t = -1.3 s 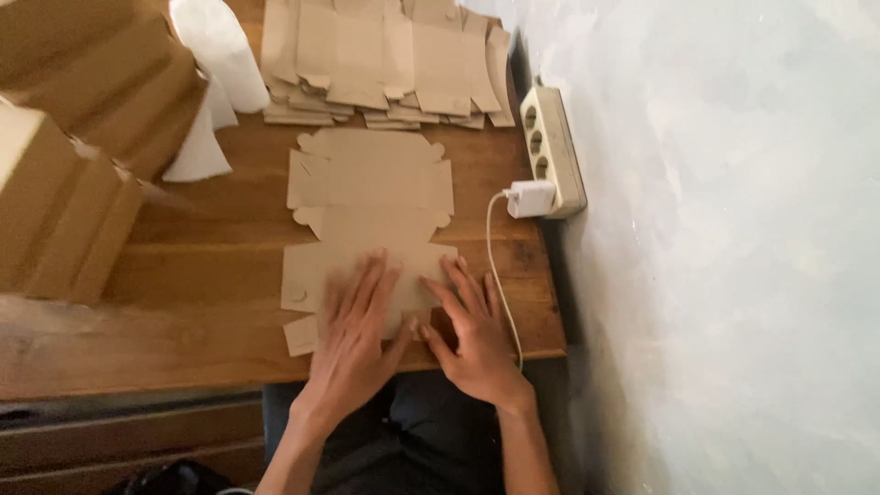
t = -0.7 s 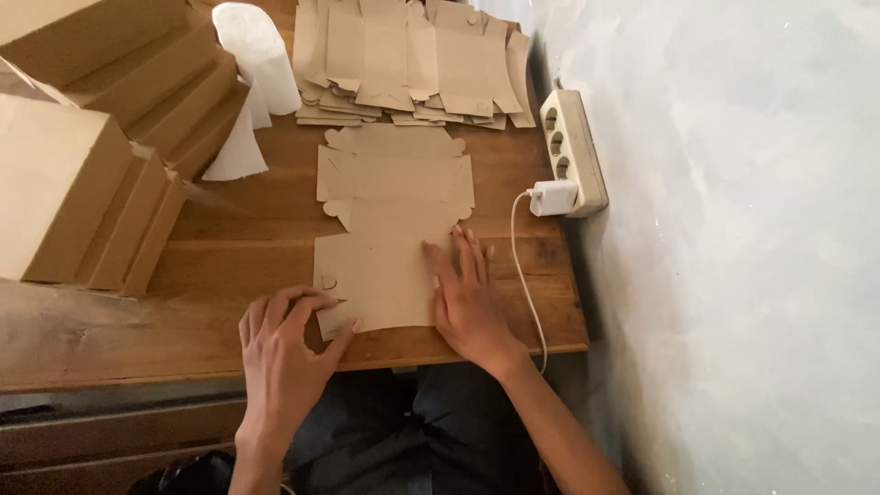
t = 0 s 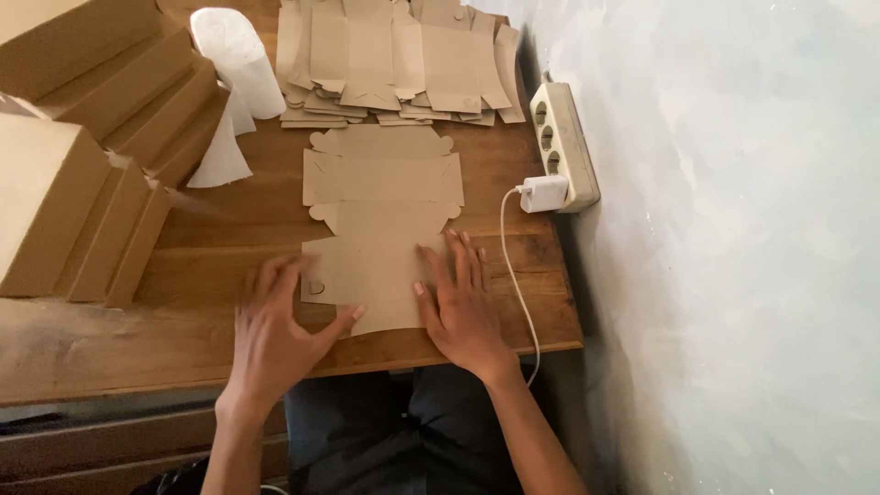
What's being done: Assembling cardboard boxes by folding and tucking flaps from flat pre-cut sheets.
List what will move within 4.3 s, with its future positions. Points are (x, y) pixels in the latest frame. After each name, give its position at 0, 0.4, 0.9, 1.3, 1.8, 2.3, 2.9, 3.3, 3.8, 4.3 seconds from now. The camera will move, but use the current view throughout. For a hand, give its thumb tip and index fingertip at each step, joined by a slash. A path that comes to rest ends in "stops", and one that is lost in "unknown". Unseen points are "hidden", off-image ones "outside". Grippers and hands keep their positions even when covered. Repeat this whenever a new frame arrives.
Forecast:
flat pre-cut cardboard box sheet: (382, 223) (383, 223) (391, 217) (383, 207) (387, 199) (398, 196) stops
left hand: (357, 310)/(318, 267) (364, 261)/(308, 198) (320, 183)/(330, 187) (325, 180)/(307, 153) (330, 301)/(330, 276) (353, 303)/(356, 281) (354, 268)/(353, 230) (353, 290)/(354, 234) (349, 265)/(351, 227) (355, 286)/(354, 230)
right hand: (418, 286)/(419, 248) (418, 284)/(417, 247) (414, 298)/(428, 252) (409, 269)/(409, 230) (413, 267)/(416, 219) (414, 266)/(423, 219) (366, 274)/(399, 219) (362, 276)/(400, 218) (361, 276)/(399, 220) (368, 276)/(400, 214)

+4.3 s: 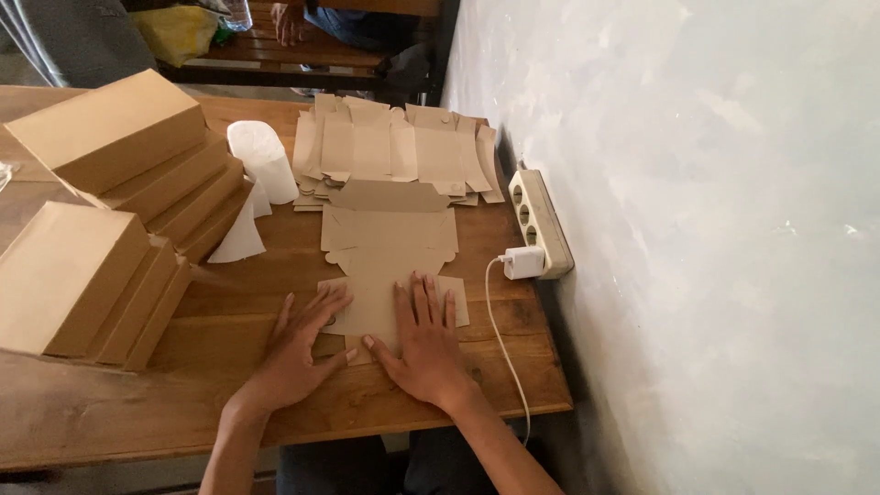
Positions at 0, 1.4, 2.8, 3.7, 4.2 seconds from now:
left hand: (354, 349)/(355, 297) (352, 337)/(353, 297) (349, 354)/(362, 314) (352, 351)/(363, 312) (339, 348)/(366, 335)
right hand: (367, 338)/(396, 282) (369, 338)/(395, 283) (372, 337)/(396, 282) (374, 337)/(397, 283) (443, 327)/(419, 332)

